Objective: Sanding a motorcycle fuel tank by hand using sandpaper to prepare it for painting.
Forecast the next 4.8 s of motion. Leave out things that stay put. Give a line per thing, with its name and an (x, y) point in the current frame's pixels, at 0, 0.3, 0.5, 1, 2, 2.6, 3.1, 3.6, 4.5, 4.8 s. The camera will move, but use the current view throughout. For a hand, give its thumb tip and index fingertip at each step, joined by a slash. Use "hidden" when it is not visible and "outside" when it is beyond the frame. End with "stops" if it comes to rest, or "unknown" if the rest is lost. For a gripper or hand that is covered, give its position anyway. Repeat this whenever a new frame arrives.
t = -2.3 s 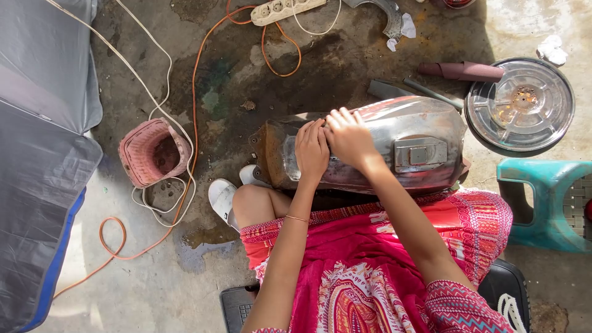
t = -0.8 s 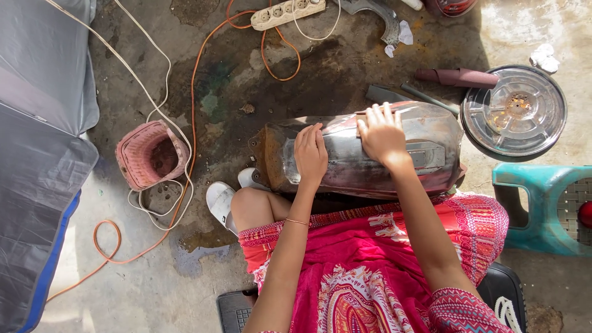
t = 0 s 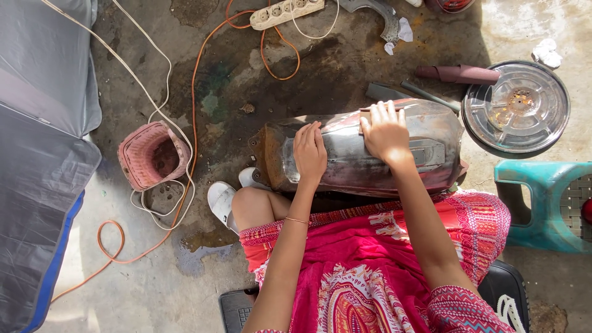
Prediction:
folded brown sandpaper: (376, 122) (337, 131) (345, 129) (362, 125) (338, 130) (385, 118) (341, 131) (351, 130) (349, 130) (344, 133)
left hand: (318, 130)/(319, 123) (314, 130)/(316, 122) (316, 130)/(317, 121) (317, 130)/(318, 121) (318, 130)/(319, 120) (320, 131)/(320, 121) (332, 130)/(331, 118) (364, 126)/(364, 118) (374, 136)/(365, 119) (367, 140)/(359, 122)
right hand: (361, 121)/(373, 106) (320, 141)/(323, 122) (326, 135)/(333, 118) (343, 130)/(350, 112) (322, 138)/(324, 120) (369, 118)/(381, 103) (343, 128)/(343, 108) (379, 119)/(375, 108) (377, 115)/(398, 95) (390, 112)/(400, 105)

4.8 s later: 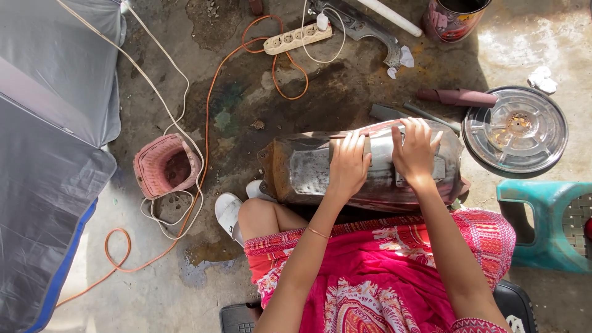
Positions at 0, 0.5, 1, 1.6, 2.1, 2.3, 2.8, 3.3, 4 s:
folded brown sandpaper: (350, 147) (362, 141) (349, 151) (351, 152) (362, 141) (357, 148) (361, 142) (353, 160) (351, 151)
left hand: (371, 153)/(364, 137) (385, 145)/(377, 129) (372, 160)/(364, 140) (374, 161)/(367, 142) (386, 141)/(377, 130) (380, 157)/(373, 138) (385, 143)/(376, 129) (376, 170)/(369, 149) (375, 160)/(367, 141)
right hand: (392, 128)/(402, 122) (403, 127)/(398, 125) (399, 129)/(398, 129) (400, 129)/(399, 131) (400, 129)/(398, 132) (400, 129)/(399, 134) (399, 130)/(400, 132) (398, 129)/(399, 133) (419, 123)/(408, 126)

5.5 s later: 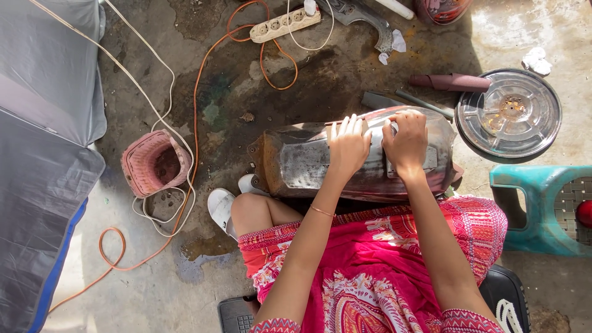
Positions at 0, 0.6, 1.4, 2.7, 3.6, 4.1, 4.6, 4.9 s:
folded brown sandpaper: (347, 132) (344, 133) (343, 134) (368, 146) (368, 146) (364, 133) (359, 130) (355, 139)
left hand: (372, 131)/(362, 120) (369, 135)/(360, 121) (371, 147)/(360, 128) (245, 187)/(244, 187) (275, 144)/(279, 141) (368, 125)/(371, 109) (373, 137)/(370, 121) (368, 153)/(368, 134)
right hand: (389, 124)/(390, 123) (391, 124)/(392, 124) (390, 124)/(392, 124) (395, 121)/(395, 123) (375, 135)/(373, 136) (395, 113)/(400, 102) (397, 115)/(398, 115) (397, 113)/(400, 115)

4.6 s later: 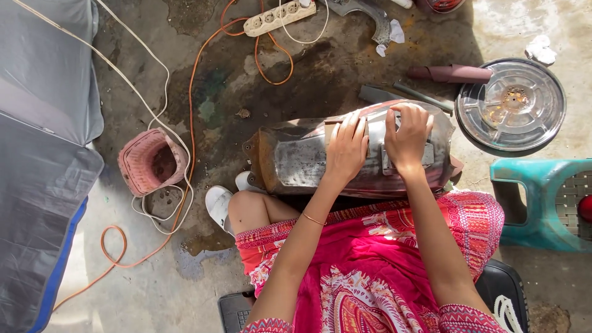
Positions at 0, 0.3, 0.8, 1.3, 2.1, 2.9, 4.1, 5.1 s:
folded brown sandpaper: (346, 132) (341, 142) (341, 131) (331, 147) (333, 143) (335, 144) (340, 137) (340, 137)
left hand: (367, 136)/(365, 119) (362, 153)/(361, 133) (370, 131)/(364, 115) (362, 153)/(356, 131) (363, 148)/(356, 128) (364, 148)/(355, 127) (322, 149)/(318, 134) (246, 221)/(244, 228)
right hand: (392, 112)/(393, 113) (392, 110)/(395, 112) (392, 111)/(394, 114) (390, 113)/(393, 116) (390, 115)/(393, 116) (390, 115)/(393, 116) (376, 120)/(377, 117) (254, 169)/(250, 169)

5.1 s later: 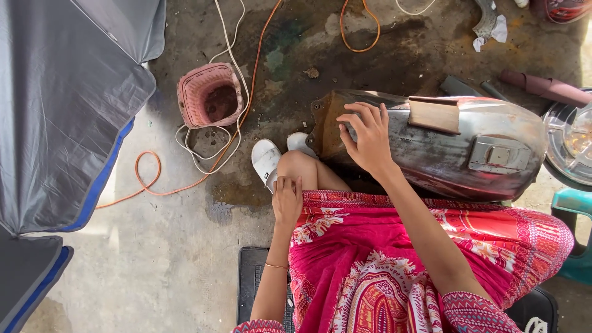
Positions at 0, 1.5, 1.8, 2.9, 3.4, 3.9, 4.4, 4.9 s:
left hand: (301, 178)/(295, 185) (285, 162)/(279, 164) (290, 164)/(284, 168) (445, 120)/(453, 102) (459, 133)/(448, 121) (295, 145)/(282, 145) (358, 190)/(373, 204) (351, 193)/(361, 207)
right hand: (342, 124)/(339, 122) (352, 129)/(350, 126) (361, 129)/(358, 127) (491, 107)/(496, 111) (490, 107)/(494, 113) (483, 107)/(487, 112) (473, 103)/(478, 104) (488, 106)/(493, 108)

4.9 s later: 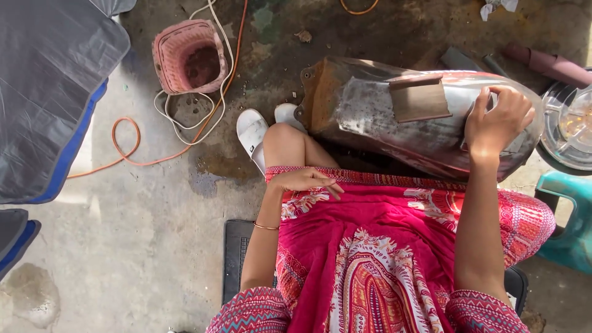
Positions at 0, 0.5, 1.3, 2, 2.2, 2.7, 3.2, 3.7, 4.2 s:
folded brown sandpaper: (420, 100) (420, 100) (431, 101) (420, 119) (424, 95) (421, 103) (445, 92) (431, 94) (443, 95)
left hand: (335, 181)/(344, 195) (262, 99)/(245, 104) (464, 110)/(432, 73) (443, 137)/(440, 102) (456, 102)/(440, 74) (447, 119)/(441, 87) (476, 103)/(467, 77) (461, 107)/(454, 78) (469, 109)/(466, 81)
right hand: (486, 92)/(491, 94) (485, 91)/(491, 92) (496, 99)/(503, 100) (493, 95)/(500, 93) (493, 96)/(499, 94) (490, 94)/(498, 94) (494, 95)/(501, 93) (493, 93)/(500, 93) (499, 92)/(503, 93)

